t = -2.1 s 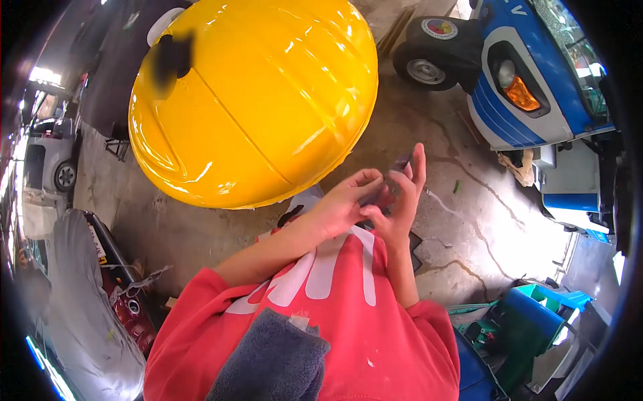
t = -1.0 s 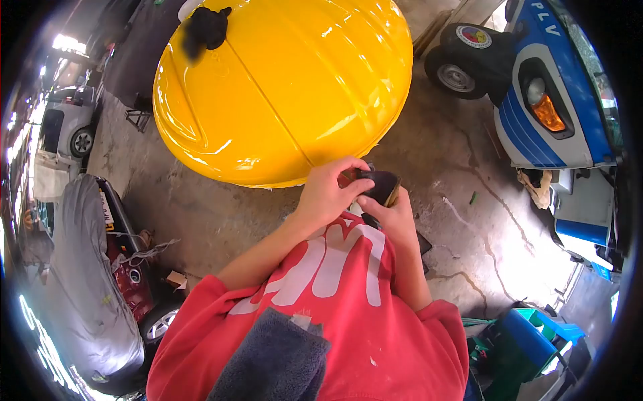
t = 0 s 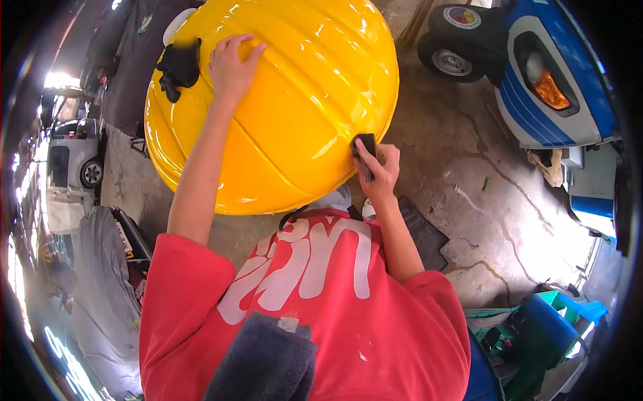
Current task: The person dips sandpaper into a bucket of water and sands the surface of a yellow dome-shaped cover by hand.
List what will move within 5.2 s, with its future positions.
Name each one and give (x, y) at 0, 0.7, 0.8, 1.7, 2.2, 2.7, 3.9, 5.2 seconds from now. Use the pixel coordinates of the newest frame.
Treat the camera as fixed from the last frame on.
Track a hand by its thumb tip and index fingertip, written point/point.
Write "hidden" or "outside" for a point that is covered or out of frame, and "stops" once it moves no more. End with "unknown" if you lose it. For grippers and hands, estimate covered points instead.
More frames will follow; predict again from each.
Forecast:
dark folded sandpaper: (366, 152) (387, 171) (393, 162) (322, 108) (352, 144) (331, 117) (349, 136) (402, 201)
left hand: (264, 49)/(256, 38) (262, 46)/(253, 36) (262, 48)/(254, 37) (260, 48)/(250, 37) (258, 47)/(246, 35) (264, 50)/(252, 32) (268, 50)/(252, 31) (390, 194)/(394, 177)
right hand: (353, 158)/(355, 141) (382, 176)/(377, 158) (382, 171)/(381, 154) (333, 128)/(322, 102) (349, 152)/(340, 125) (345, 126)/(323, 98) (356, 136)/(334, 114) (382, 207)/(390, 193)

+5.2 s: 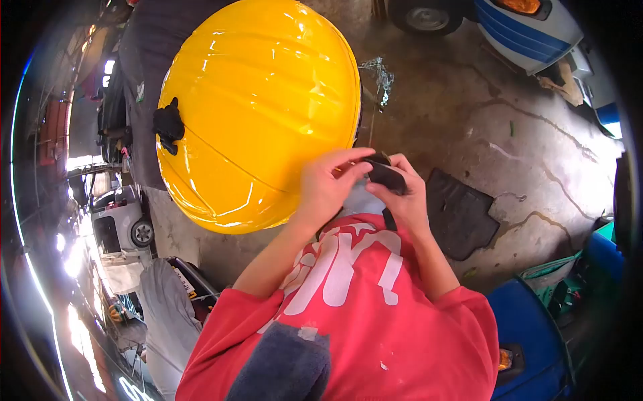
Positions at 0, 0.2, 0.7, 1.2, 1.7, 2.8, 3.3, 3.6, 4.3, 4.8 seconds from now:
dark folded sandpaper: (385, 173) (352, 142) (322, 147) (333, 144) (341, 151) (368, 160) (326, 143) (328, 144) (327, 139) (341, 149)
left hand: (368, 171)/(369, 153) (303, 123)/(301, 112) (238, 86)/(226, 76) (240, 85)/(226, 75) (242, 85)/(227, 75) (330, 139)/(328, 125) (234, 72)/(221, 65) stops
right hand: (367, 186)/(369, 170) (348, 158)/(343, 139) (331, 154)/(314, 135) (336, 151)/(323, 131) (338, 157)/(321, 136) (350, 175)/(352, 153) (328, 149)/(316, 129) (326, 149)/(313, 127) (332, 148)/(317, 130) (335, 154)/(319, 136)

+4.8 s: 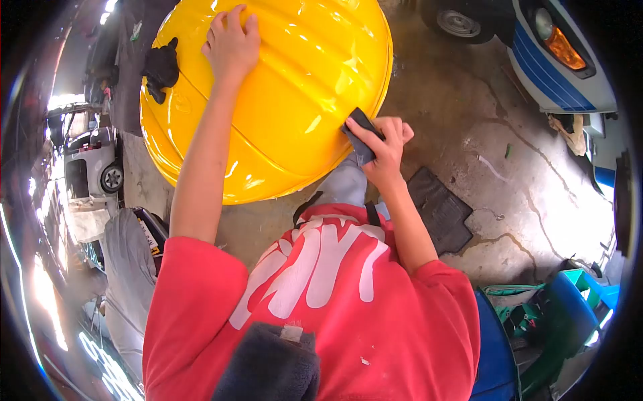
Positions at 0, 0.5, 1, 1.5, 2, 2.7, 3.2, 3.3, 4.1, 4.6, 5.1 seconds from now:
dark folded sandpaper: (361, 136) (428, 156) (407, 192) (359, 137) (369, 137) (347, 131) (341, 117) (350, 127) (363, 121) (366, 128) (429, 156)
left hand: (251, 19)/(239, 7) (286, 42)/(275, 25) (390, 194)/(397, 174) (276, 51)/(260, 31) (266, 47)/(250, 29) (267, 47)/(252, 28) (266, 47)/(251, 30) (267, 46)/(252, 27) (269, 49)/(252, 29) (269, 46)/(252, 27) (313, 107)/(305, 73)
right hand: (351, 139)/(342, 117) (414, 158)/(419, 148) (384, 196)/(388, 184) (357, 139)/(357, 119) (361, 140)/(360, 118) (347, 141)/(341, 117) (344, 131)/(336, 108) (346, 135)/(341, 110) (353, 136)/(341, 118) (360, 139)/(344, 122) (423, 165)/(428, 147)

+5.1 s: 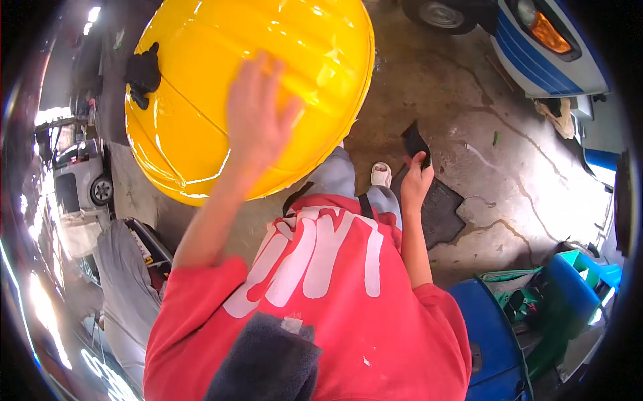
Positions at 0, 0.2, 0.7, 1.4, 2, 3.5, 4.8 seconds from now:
dark folded sandpaper: (416, 145) (386, 130) (332, 115) (324, 110) (356, 141) (394, 143) (334, 113)
left hand: (295, 101)/(286, 67) (317, 148)/(332, 118) (277, 99)/(290, 80) (266, 85)/(271, 68) (265, 86)/(269, 67) (290, 112)/(297, 80) (293, 112)/(309, 81)
right hand: (410, 155)/(415, 137) (380, 145)/(385, 120) (332, 140)/(322, 111) (331, 136)/(299, 98) (364, 154)/(347, 122) (386, 154)/(384, 126) (351, 145)/(341, 110)

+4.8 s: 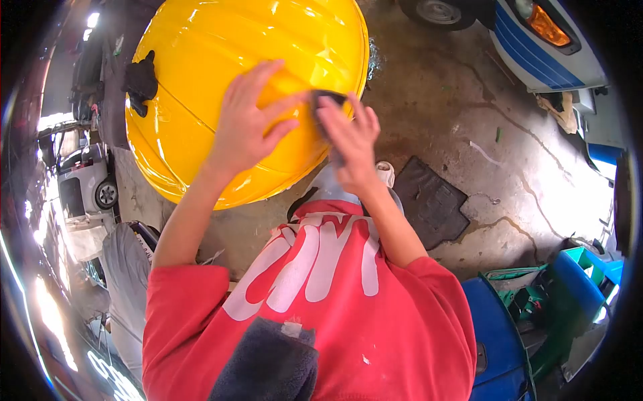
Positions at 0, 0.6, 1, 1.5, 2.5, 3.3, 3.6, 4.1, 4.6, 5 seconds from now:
dark folded sandpaper: (328, 115) (300, 96) (257, 75) (291, 94) (379, 132) (346, 123) (380, 155) (330, 147) (368, 141) (305, 140)
crumpled black cloth: (141, 82) (141, 82) (141, 82) (141, 82) (141, 82) (141, 82) (141, 82) (158, 88) (251, 144) (172, 81)
left hand: (285, 116)/(300, 85) (261, 93)/(265, 66) (219, 83)/(201, 63) (213, 88)/(190, 67) (279, 99)/(287, 84) (269, 89)/(273, 81) (176, 57)/(168, 45) (164, 59)/(155, 58) (308, 162)/(301, 149) (184, 51)/(166, 42)
right hand: (346, 146)/(335, 112) (317, 131)/(292, 93) (271, 114)/(250, 69) (295, 127)/(277, 86) (368, 142)/(371, 118) (344, 137)/(333, 109) (372, 158)/(375, 130) (316, 147)/(322, 103) (367, 142)/(372, 131) (303, 156)/(316, 126)

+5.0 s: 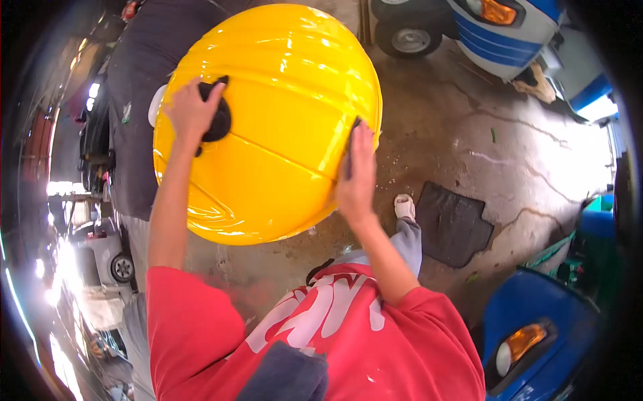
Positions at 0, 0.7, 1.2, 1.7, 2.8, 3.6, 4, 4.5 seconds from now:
dark folded sandpaper: (352, 148) (331, 165) (320, 149) (411, 161) (334, 193) (328, 175) (352, 149) (371, 156)
left hand: (225, 87)/(206, 79) (289, 78)/(272, 51) unknown
right hand: (350, 166)/(360, 133) (318, 174)/(331, 138) (306, 174)/(316, 137) (385, 168)/(395, 143) (332, 184)/(347, 152) (309, 189)/(319, 152) (336, 169)/(348, 133) (366, 160)/(365, 133)

